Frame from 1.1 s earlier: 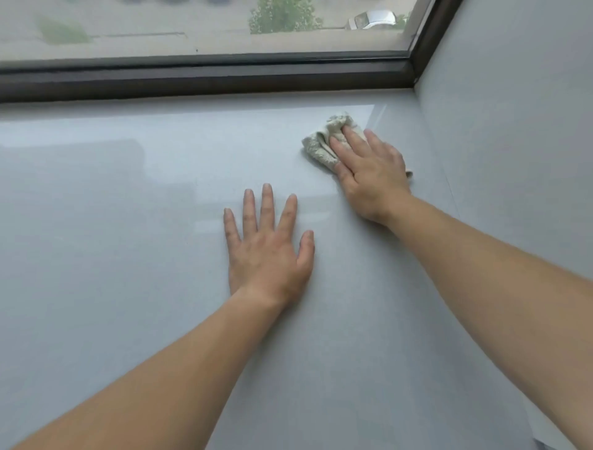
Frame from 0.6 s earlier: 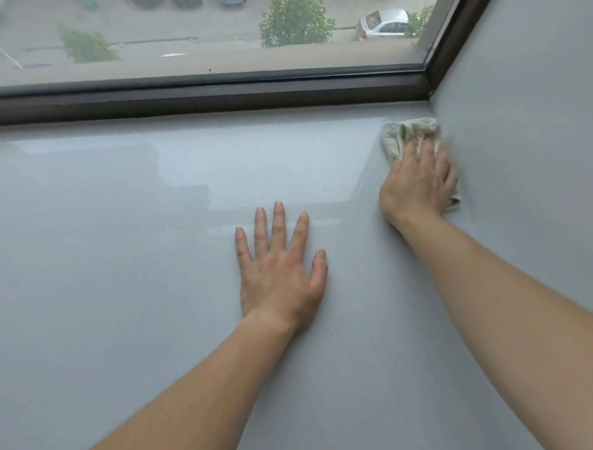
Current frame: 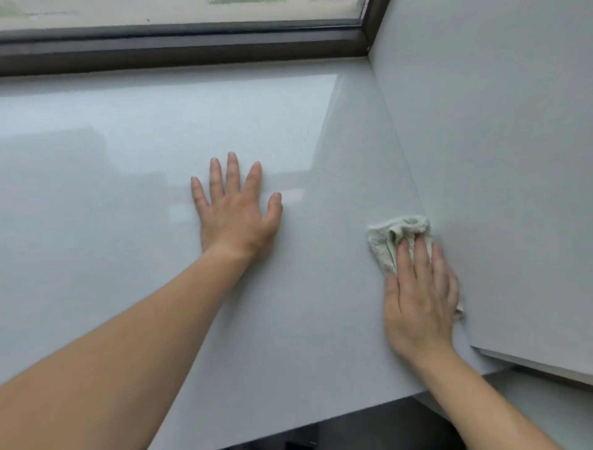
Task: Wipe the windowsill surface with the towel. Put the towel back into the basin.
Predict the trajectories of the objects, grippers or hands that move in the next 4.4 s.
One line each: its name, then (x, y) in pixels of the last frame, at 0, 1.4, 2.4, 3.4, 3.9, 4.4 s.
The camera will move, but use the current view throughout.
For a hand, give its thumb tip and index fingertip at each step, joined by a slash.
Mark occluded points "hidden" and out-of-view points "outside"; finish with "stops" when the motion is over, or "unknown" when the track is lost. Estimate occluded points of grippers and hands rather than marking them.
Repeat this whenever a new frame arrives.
small whitish towel: (404, 243) (77, 449) hidden hidden hidden outside
left hand: (274, 196)/(256, 164) outside unknown
right hand: (391, 271)/(402, 240) outside/(92, 447) unknown

